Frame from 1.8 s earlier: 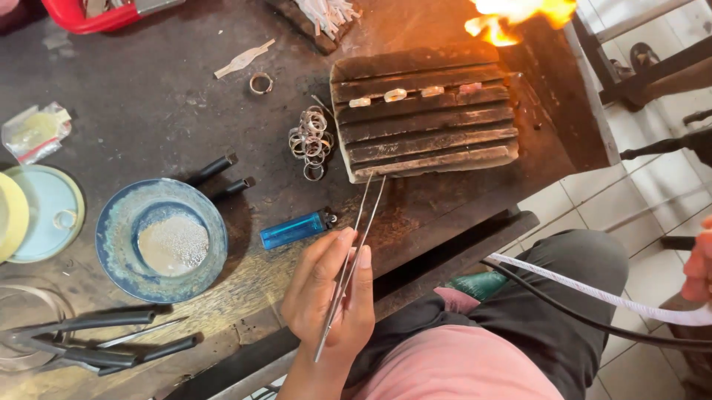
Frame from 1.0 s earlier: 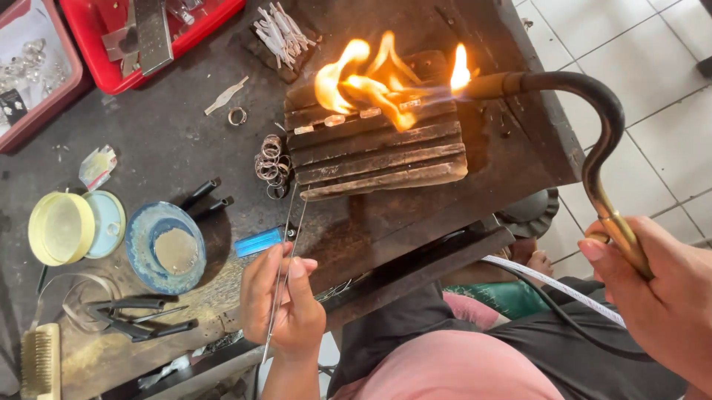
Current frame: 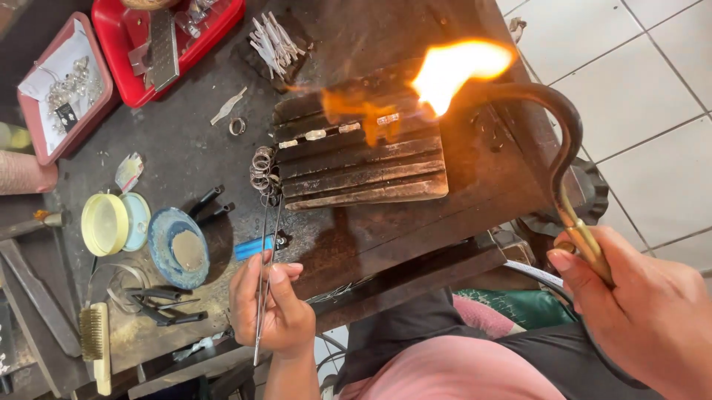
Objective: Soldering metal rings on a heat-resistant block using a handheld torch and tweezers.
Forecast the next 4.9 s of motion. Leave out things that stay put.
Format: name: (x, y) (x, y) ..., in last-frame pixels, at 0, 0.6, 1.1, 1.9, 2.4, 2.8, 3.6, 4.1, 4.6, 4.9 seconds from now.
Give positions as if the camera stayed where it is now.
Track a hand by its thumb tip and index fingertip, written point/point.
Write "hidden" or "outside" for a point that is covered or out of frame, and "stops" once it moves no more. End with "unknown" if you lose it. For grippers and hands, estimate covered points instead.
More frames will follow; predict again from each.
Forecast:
metal tweezers: (265, 272) (256, 290) (234, 245) (246, 261) (247, 260) (238, 264) stops
curved brass-handled gas torch: (570, 144) (694, 109) (523, 168) (471, 179) (456, 192) (405, 203) (518, 169) (535, 167) (507, 171) (486, 189)
left hand: (270, 272)/(257, 259) (263, 276)/(255, 264) (252, 240)/(244, 230) (258, 254)/(247, 244) (257, 254)/(249, 242) (248, 259)/(237, 246) (257, 253)/(245, 246) (258, 251)/(243, 243) (253, 251)/(242, 244) (252, 251)/(239, 244)
right hand: (566, 257)/(566, 253) (597, 264)/(594, 261) (525, 292)/(542, 293) (482, 298)/(504, 291) (479, 304)/(498, 290) (449, 298)/(468, 292) (495, 302)/(500, 308) (501, 304)/(511, 307) (494, 307)/(503, 310) (499, 314)/(524, 298)

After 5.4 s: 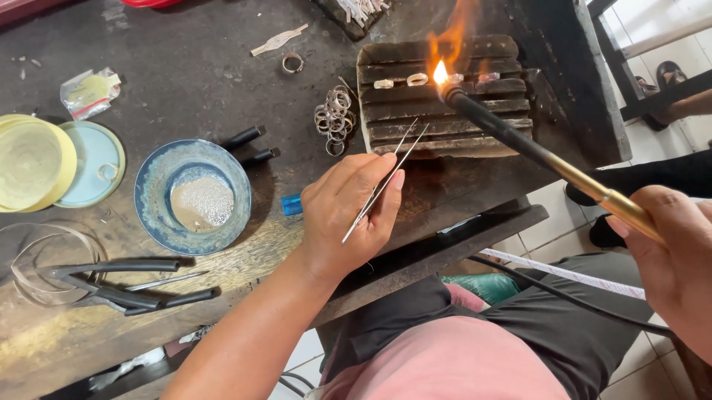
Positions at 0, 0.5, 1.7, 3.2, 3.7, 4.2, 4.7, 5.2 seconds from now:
metal tweezers: (384, 182) (383, 180) (386, 181) (388, 174) (390, 168) (388, 164) (384, 166) (380, 172)
curved brass-handled gas torch: (534, 153) (543, 122) (548, 148) hidden hidden hidden (667, 121) (563, 168)
right hand: (623, 224)/(633, 224) (612, 197)/(627, 197) (617, 227)/(631, 222) unknown

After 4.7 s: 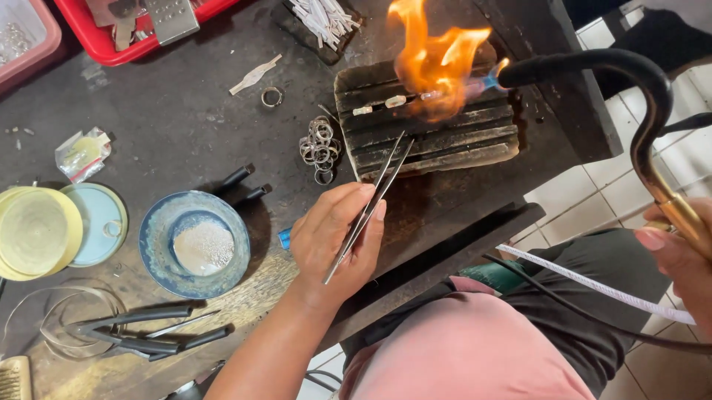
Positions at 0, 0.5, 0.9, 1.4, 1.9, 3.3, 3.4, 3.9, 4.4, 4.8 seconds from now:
curved brass-handled gas torch: (656, 111) (553, 173) (519, 173) (568, 121) (645, 111) (553, 155) (539, 165) (518, 156) (622, 131) (625, 135)
right hand: (647, 234)/(649, 218) (623, 252)/(631, 238) (595, 246)/(609, 235) (601, 227)/(610, 217) (607, 234)/(606, 240) (606, 245)/(615, 232) (601, 245)/(611, 235) (581, 222)/(598, 214) (613, 245)/(621, 230) (601, 248)/(600, 239)

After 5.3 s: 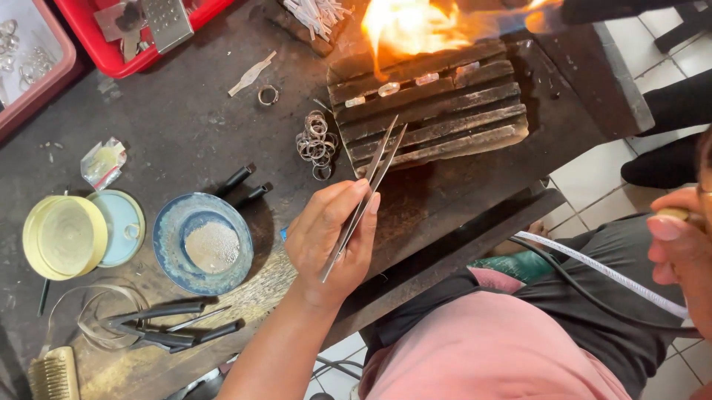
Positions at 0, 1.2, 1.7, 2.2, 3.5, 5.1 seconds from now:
curved brass-handled gas torch: (705, 167) (544, 154) (596, 75) (677, 89) (660, 97) (568, 126)
right hand: (653, 223)/(648, 212) (618, 224)/(631, 214) (623, 196)/(634, 181) (639, 224)/(640, 210) (631, 226)/(635, 211) (636, 217)/(649, 192)

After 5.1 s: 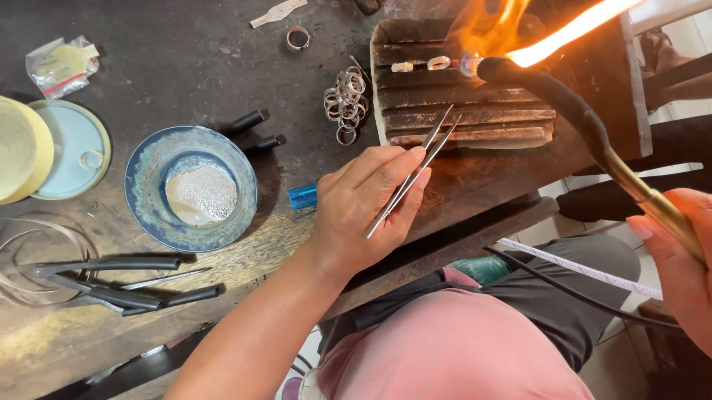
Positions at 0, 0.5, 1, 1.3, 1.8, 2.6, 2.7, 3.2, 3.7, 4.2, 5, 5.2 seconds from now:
metal tweezers: (413, 174) (411, 175) (424, 171) (440, 164) (438, 172) (441, 171) (444, 170) (447, 170) (451, 174) (438, 189) (406, 190) (402, 188)
curved brass-handled gas torch: (593, 136) (546, 146) (690, 218) (673, 98) (630, 96) (593, 110) (588, 113) (581, 111) (698, 111) (618, 112) (693, 106) (619, 122)
left hand: (423, 172)/(424, 155) (423, 173)/(422, 157) (434, 171)/(434, 152) (448, 167)/(447, 148) (440, 183)/(435, 162) (449, 185)/(434, 164) (452, 185)/(437, 164) (456, 186)/(439, 164) (457, 187)/(445, 165) (439, 196)/(444, 174) (415, 193)/(414, 170) (412, 190)/(410, 169)
right hand: (640, 225)/(651, 206) (631, 218)/(645, 221) (657, 230)/(653, 218) (640, 213)/(633, 217) (627, 191)/(617, 195) (610, 195)/(598, 184) (606, 198)/(596, 189) (601, 195)/(590, 189) (664, 181)/(649, 177) (621, 213)/(618, 207) (615, 225)/(615, 220) (591, 236)/(590, 236)

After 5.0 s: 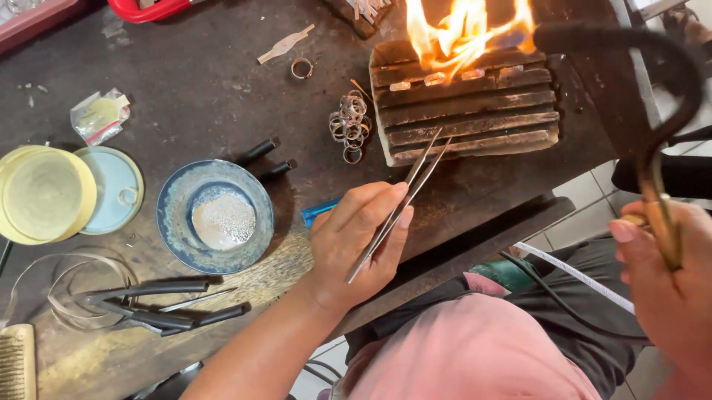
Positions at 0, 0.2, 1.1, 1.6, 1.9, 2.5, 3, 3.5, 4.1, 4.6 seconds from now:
curved brass-handled gas torch: (688, 100) (613, 121) (598, 127) (586, 103) (601, 125) (621, 119) (538, 143) (588, 109) (604, 127) (551, 146)
right hand: (620, 224)/(621, 219) (596, 237)/(597, 236) (587, 237)/(593, 235) (588, 213)/(598, 218) (592, 235)/(593, 242) (599, 235)/(600, 238) (579, 232)/(588, 219) (595, 214)/(601, 214) (601, 236)/(606, 238) (592, 240)/(602, 229)

